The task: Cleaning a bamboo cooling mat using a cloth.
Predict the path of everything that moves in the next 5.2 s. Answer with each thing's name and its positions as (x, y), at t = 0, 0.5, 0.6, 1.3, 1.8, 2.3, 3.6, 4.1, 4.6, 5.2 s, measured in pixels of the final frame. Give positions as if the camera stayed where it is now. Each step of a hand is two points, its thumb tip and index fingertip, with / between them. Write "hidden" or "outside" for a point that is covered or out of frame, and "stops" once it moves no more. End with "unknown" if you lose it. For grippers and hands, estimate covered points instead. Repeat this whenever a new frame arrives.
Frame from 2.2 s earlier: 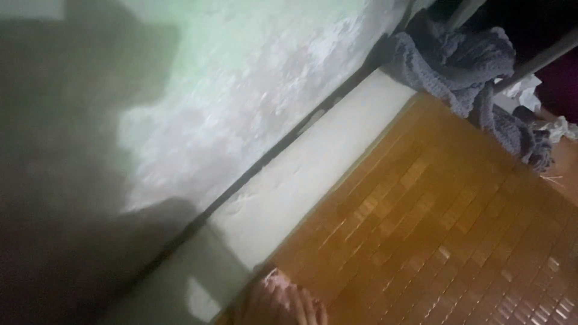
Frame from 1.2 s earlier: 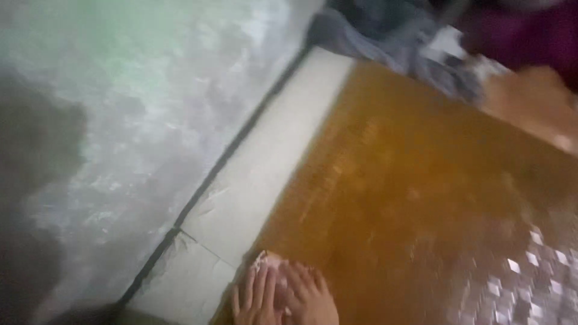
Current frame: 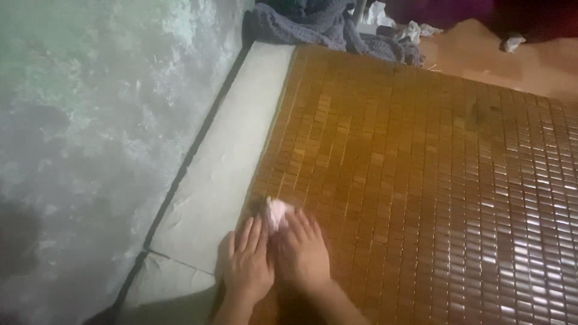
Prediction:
pink and white patterned cloth: (282, 224) (314, 195) (282, 218) (297, 231) (293, 219) (322, 188) (386, 180) (360, 224) (336, 240) (356, 260)
left hand: (271, 255)/(264, 218) (274, 252)/(265, 217) (268, 254)/(263, 219) (273, 248)/(264, 216) (273, 249)/(264, 218) (274, 249)/(265, 215) (301, 213)/(260, 210) stops
right hand: (279, 243)/(284, 221) (312, 216)/(320, 190) (285, 237)/(289, 215) (295, 258)/(297, 229) (292, 247)/(292, 221) (318, 210)/(322, 186) (366, 199)/(380, 172) (367, 251)/(362, 227) (345, 269)/(336, 236) (368, 283)/(368, 253)

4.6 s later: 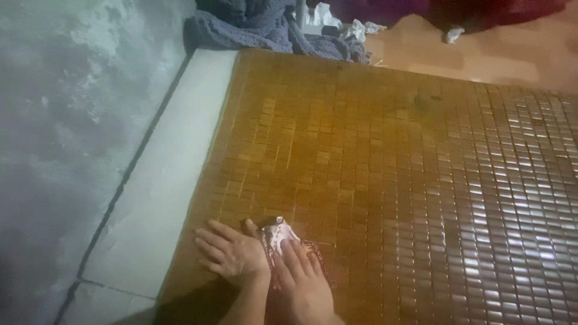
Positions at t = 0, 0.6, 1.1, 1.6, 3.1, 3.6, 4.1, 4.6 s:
pink and white patterned cloth: (287, 250) (308, 268) (337, 245) (420, 214) (343, 228) (333, 261) (370, 272) (388, 293)
right hand: (299, 279)/(287, 246) (320, 290)/(318, 260) (346, 270)/(343, 243) (400, 230)/(415, 205) (338, 258)/(342, 225) (322, 291)/(328, 257) (376, 297)/(370, 267) outside/(394, 288)

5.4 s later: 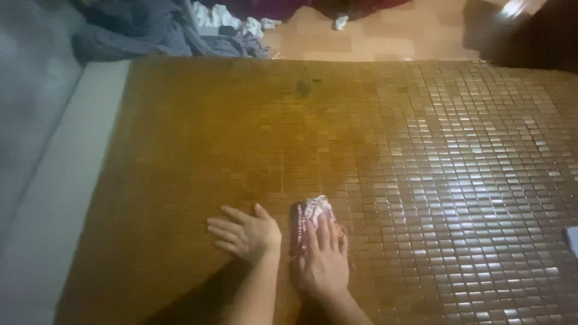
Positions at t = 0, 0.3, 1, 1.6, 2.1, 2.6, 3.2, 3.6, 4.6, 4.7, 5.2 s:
pink and white patterned cloth: (317, 227) (312, 189) (354, 175) (363, 216) (325, 197) (384, 200) (369, 194) (342, 169) (377, 206) (341, 211) (398, 162)
left hand: (250, 205)/(213, 210) (262, 198)/(223, 203) (263, 199)/(224, 205) (264, 199)/(225, 204) (263, 200)/(224, 205) (263, 202)/(225, 205) (264, 200)/(225, 204) (261, 198)/(221, 203) (263, 200)/(224, 204) stops
right hand: (302, 253)/(312, 219) (294, 211)/(304, 181) (339, 199)/(349, 168) (360, 236)/(365, 211) (322, 220)/(324, 189) (374, 220)/(379, 188) (351, 216)/(364, 189) (333, 189)/(341, 164) (356, 227)/(374, 198) (330, 236)/(342, 205) (380, 181)/(388, 158)

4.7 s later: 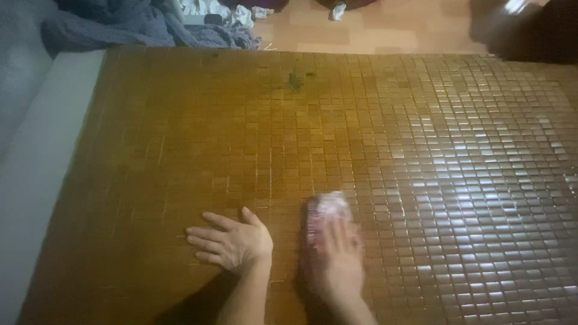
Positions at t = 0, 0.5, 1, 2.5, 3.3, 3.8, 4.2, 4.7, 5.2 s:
pink and white patterned cloth: (329, 222) (391, 170) (326, 194) (481, 270) (421, 313) (410, 308) (514, 278) (464, 243) (408, 265)
left hand: (244, 209)/(200, 215) (246, 209)/(203, 215) (245, 209)/(203, 214) (322, 213)/(281, 201) (333, 217)/(284, 205) (326, 218)/(279, 206) (319, 221)/(274, 210) (314, 221)/(271, 207) (320, 223)/(275, 211)
right hand: (316, 248)/(330, 216) (372, 189)/(380, 165) (326, 223)/(329, 193) (450, 277)/(486, 257) outside/(423, 308) outside/(426, 305) (485, 299)/(510, 268) (438, 264)/(456, 233) (405, 290)/(411, 261)

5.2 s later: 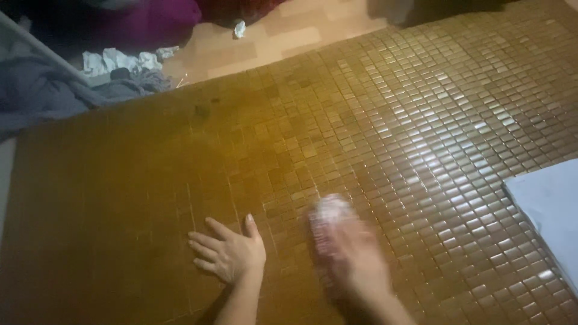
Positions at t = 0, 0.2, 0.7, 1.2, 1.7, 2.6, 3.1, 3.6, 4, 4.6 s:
pink and white patterned cloth: (334, 226) (399, 190) (308, 199) (306, 170) (351, 175) (275, 160) (351, 153) (329, 123) (295, 179) (345, 185)
left hand: (247, 215)/(203, 218) (248, 215)/(204, 217) (247, 218)/(203, 219) (249, 217)/(205, 218) (259, 210)/(236, 187) (265, 214)/(249, 180) (265, 208)/(248, 176) stops
right hand: (338, 248)/(335, 221) (384, 210)/(391, 181) (310, 221)/(312, 191) (302, 198)/(305, 169) (338, 198)/(343, 167) (276, 187)/(276, 158) (336, 178)/(341, 152) (319, 146)/(324, 122) (292, 204)/(293, 171) (334, 208)/(344, 176)

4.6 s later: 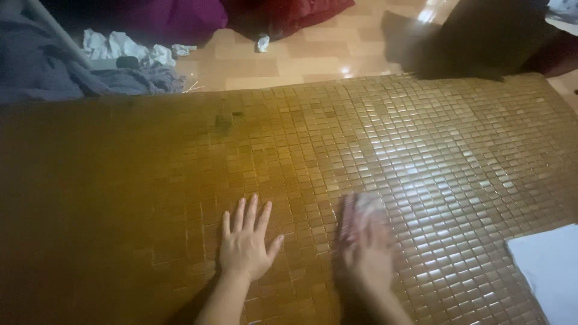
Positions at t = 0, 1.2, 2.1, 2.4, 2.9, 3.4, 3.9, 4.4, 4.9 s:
pink and white patterned cloth: (364, 221) (306, 183) (324, 251) (392, 214) (339, 250) (298, 215) (297, 200) (295, 159) (195, 246)
left hand: (282, 236)/(268, 199) (282, 236)/(270, 200) (282, 237)/(272, 200) (285, 234)/(270, 200) (283, 232)/(273, 198) (274, 229)/(269, 198) (171, 260)/(155, 229) (155, 265)/(134, 235) (147, 265)/(129, 234)
right hand: (349, 244)/(365, 212) (299, 213)/(302, 185) (322, 278)/(325, 248) (372, 233)/(389, 210) (331, 283)/(332, 248) (282, 242)/(292, 209) (278, 226)/(293, 192) (275, 179)/(289, 154) (204, 273)/(192, 245)

